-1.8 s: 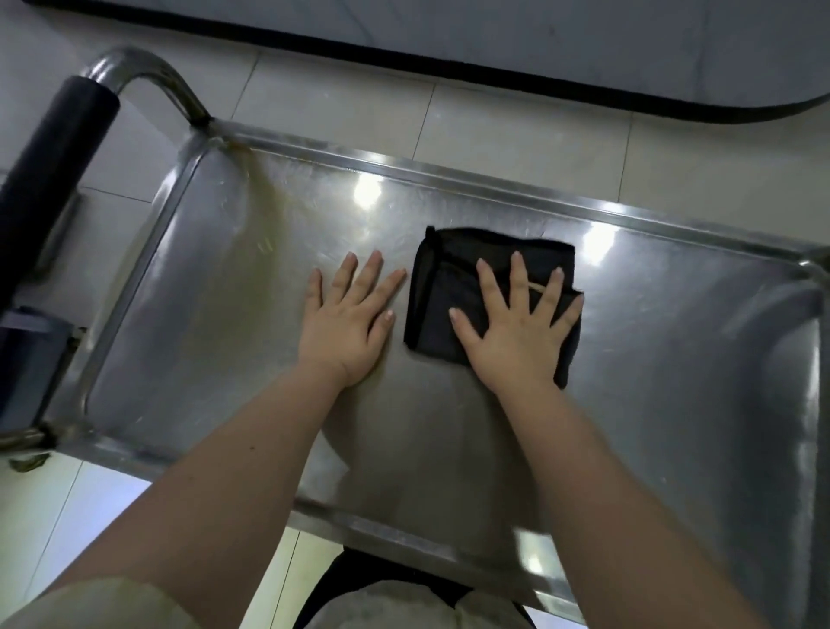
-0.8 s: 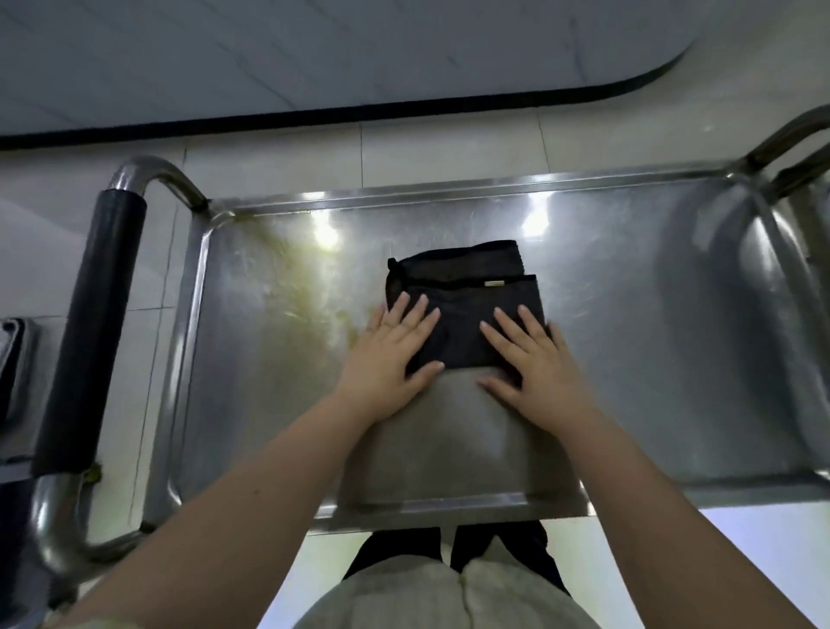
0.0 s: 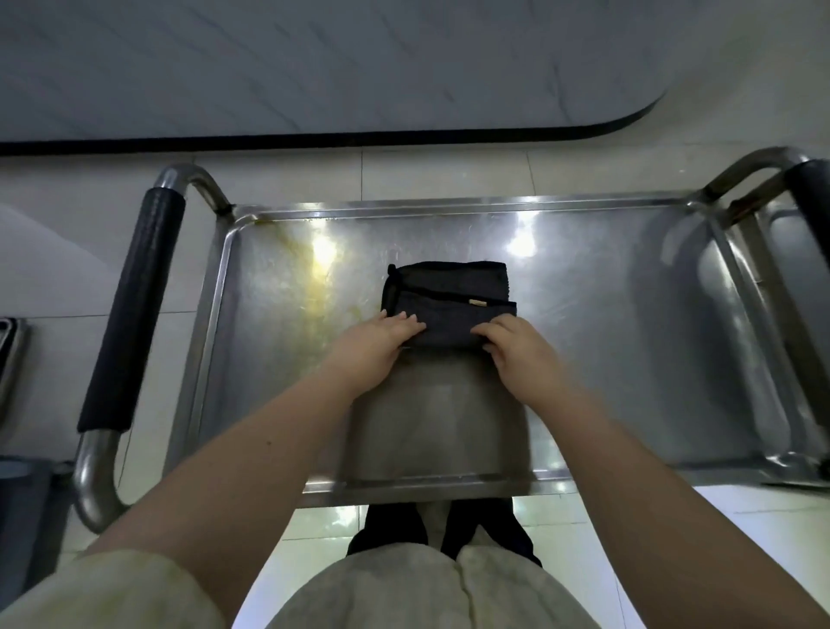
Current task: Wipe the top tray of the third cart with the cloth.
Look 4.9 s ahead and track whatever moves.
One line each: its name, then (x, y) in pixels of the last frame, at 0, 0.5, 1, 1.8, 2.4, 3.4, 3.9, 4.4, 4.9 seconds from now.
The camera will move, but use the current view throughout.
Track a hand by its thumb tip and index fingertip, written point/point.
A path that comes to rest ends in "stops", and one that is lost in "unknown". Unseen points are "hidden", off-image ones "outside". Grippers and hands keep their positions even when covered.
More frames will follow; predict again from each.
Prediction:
folded dark grey cloth: (447, 306) (437, 108) outside (390, 358) (395, 355) (387, 261) (387, 278) (392, 371) (365, 270)
left hand: (400, 335)/(422, 311) (350, 4)/outside unknown
right hand: (491, 345)/(478, 331) (564, 4)/outside unknown

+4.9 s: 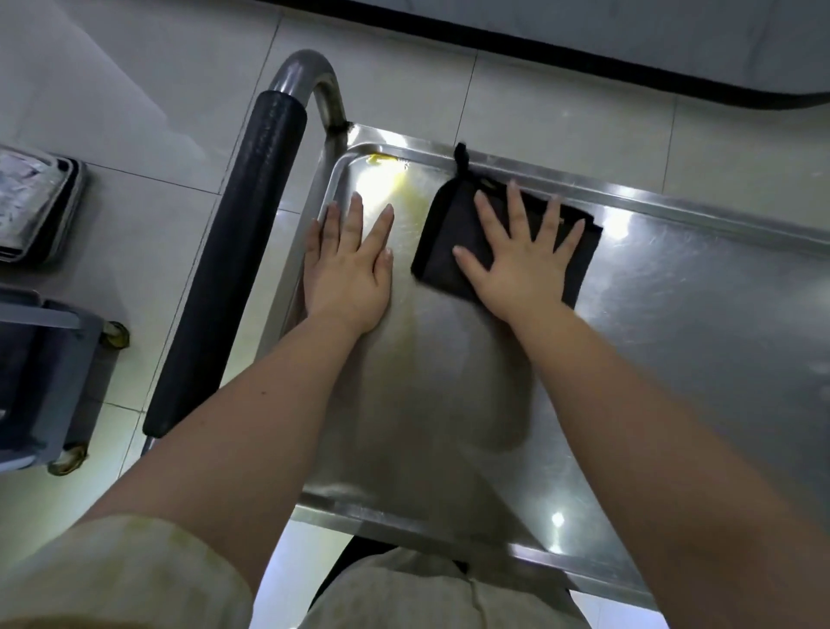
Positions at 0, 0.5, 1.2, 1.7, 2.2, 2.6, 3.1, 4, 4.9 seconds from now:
folded dark grey cloth: (506, 244) (484, 284) (463, 449) (522, 464) (508, 483) (448, 477) (387, 356) (360, 401) (387, 309)
left hand: (384, 247)/(382, 204) (373, 257)/(373, 215) (369, 278)/(369, 233) (363, 393)/(369, 347) (362, 396)/(370, 348) (416, 441)/(419, 383) (440, 378)/(441, 317) (431, 413)/(399, 337) (451, 316)/(420, 251)
right hand: (458, 250)/(482, 198) (438, 280)/(461, 227) (412, 454)/(436, 388) (477, 473)/(497, 405) (456, 500)/(474, 427) (502, 461)/(524, 404) (519, 446)/(543, 394) (492, 312)/(511, 264) (515, 274)/(529, 235)

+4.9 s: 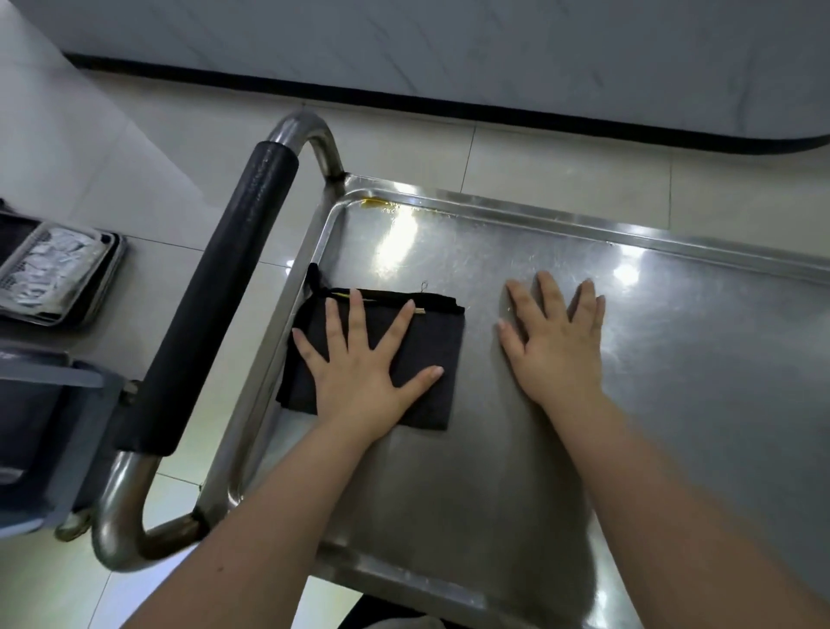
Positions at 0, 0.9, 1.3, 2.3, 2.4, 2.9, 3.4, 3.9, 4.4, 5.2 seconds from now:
folded dark grey cloth: (372, 358) (428, 253) (380, 242) (404, 268) (414, 320) (485, 262) (438, 364) (427, 381) (326, 479) (475, 527)
left hand: (436, 363)/(404, 300) (485, 266)/(459, 205) (438, 249)/(407, 197) (457, 279)/(432, 223) (470, 336)/(444, 272) (551, 273)/(517, 215) (498, 382)/(469, 315) (495, 404)/(462, 331) (391, 514)/(370, 423) (558, 570)/(515, 460)
right hand: (502, 319)/(514, 281) (508, 314)/(525, 270) (576, 313)/(597, 269) (603, 316)/(629, 272) (603, 315)/(630, 271) (600, 318)/(627, 274) (608, 314)/(633, 271) (543, 463)/(570, 416) (546, 454)/(571, 404) (761, 561)/(774, 498)

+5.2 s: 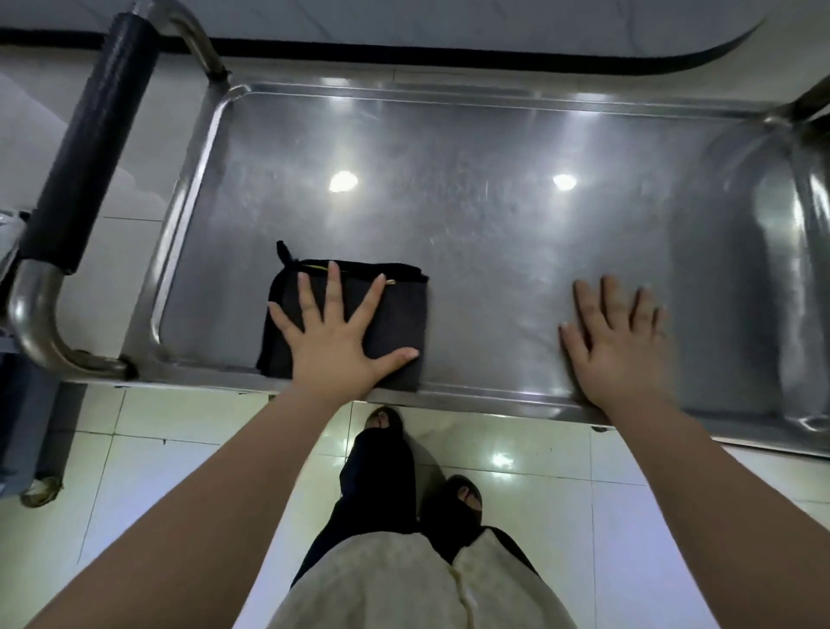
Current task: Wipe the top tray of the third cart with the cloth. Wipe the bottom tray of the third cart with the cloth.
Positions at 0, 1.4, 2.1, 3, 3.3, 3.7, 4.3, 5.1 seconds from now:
folded dark grey cloth: (345, 324) (215, 358) (198, 361) (348, 364) (374, 410) (502, 533) (516, 421) (514, 379)
left hand: (413, 346)/(376, 273) (280, 379)/(236, 306) (262, 382)/(222, 309) (331, 425)/(337, 365) (320, 398)/(353, 364) (425, 556)/(464, 514) (485, 411)/(499, 397) (470, 339)/(474, 314)
right hand: (569, 321)/(584, 281) (392, 354)/(417, 304) (391, 357)/(415, 308) (373, 396)/(367, 358) (416, 399)/(409, 383) (557, 529)/(541, 503) (544, 414)/(543, 402) (486, 377)/(500, 348)

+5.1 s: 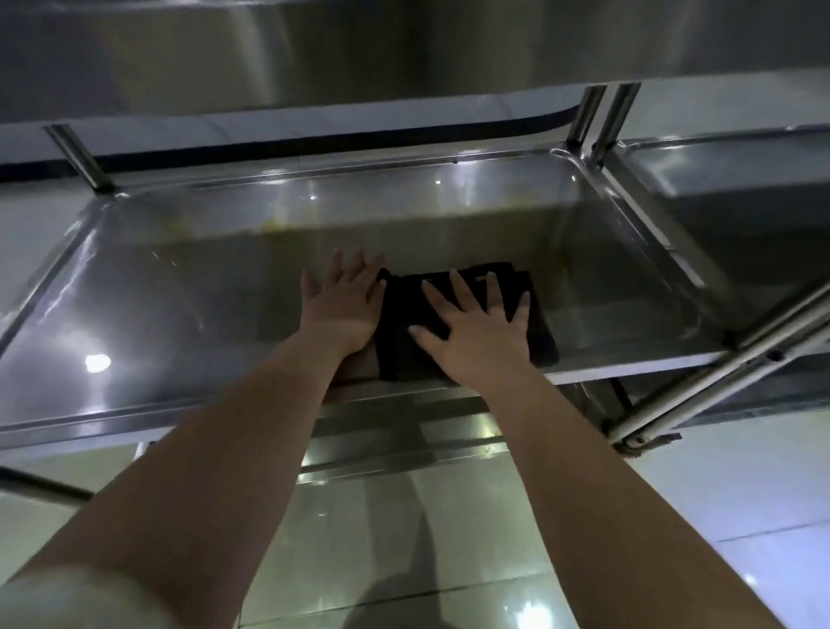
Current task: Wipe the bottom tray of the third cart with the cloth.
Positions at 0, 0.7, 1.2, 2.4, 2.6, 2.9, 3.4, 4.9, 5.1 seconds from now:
folded dark grey cloth: (462, 323) (449, 308) (532, 308) (621, 296) (579, 304) (484, 310) (544, 318) (467, 285) (494, 327)
left hand: (377, 281)/(377, 248) (371, 285)/(370, 254) (383, 284)/(386, 253) (382, 284)/(384, 255) (382, 284)/(385, 253) (379, 284)/(381, 254) (378, 260)/(379, 233) (374, 255)/(372, 225) (401, 258)/(389, 230)
right hand: (414, 325)/(427, 279) (397, 320)/(409, 276) (480, 310)/(495, 267) (576, 301)/(586, 261) (536, 306)/(548, 265) (442, 319)/(448, 270) (498, 328)/(501, 277) (423, 294)/(430, 252) (462, 343)/(458, 291)

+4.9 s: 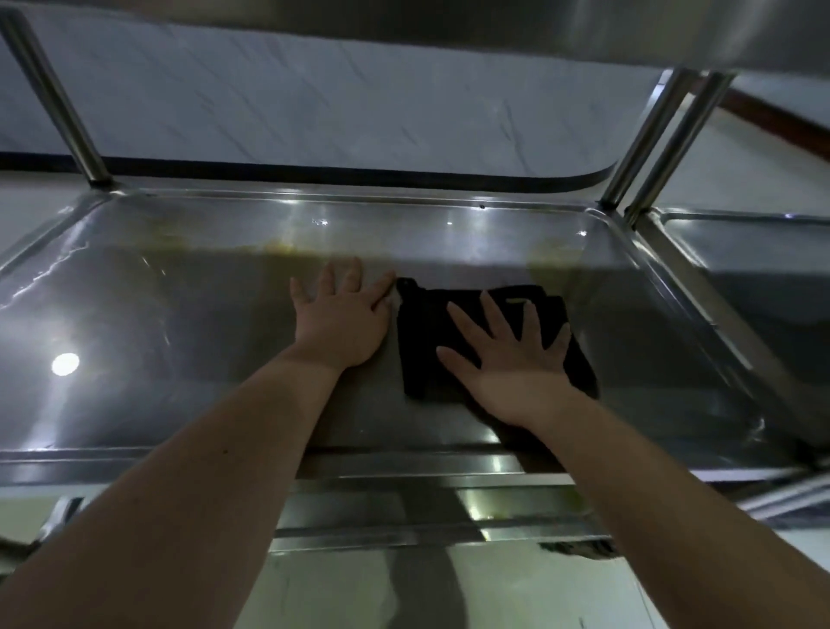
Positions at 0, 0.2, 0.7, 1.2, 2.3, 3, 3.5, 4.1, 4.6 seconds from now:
folded dark grey cloth: (493, 344) (527, 403) (610, 355) (554, 284) (673, 399) (592, 270) (590, 368) (311, 381) (355, 266)
left hand: (387, 294)/(388, 261) (416, 302)/(407, 269) (466, 307)/(453, 270) (471, 311)/(449, 266) (481, 316)/(454, 271) (478, 317)/(452, 270) (455, 286)/(451, 261) (362, 378)/(357, 314) (395, 262)/(380, 220)
right hand: (441, 348)/(453, 299) (486, 419)/(484, 351) (578, 362)/(576, 312) (517, 285)/(530, 254) (657, 421)/(640, 358) (562, 270)/(575, 245) (546, 369)/(561, 322) (421, 295)/(430, 264) (430, 295)/(439, 263)

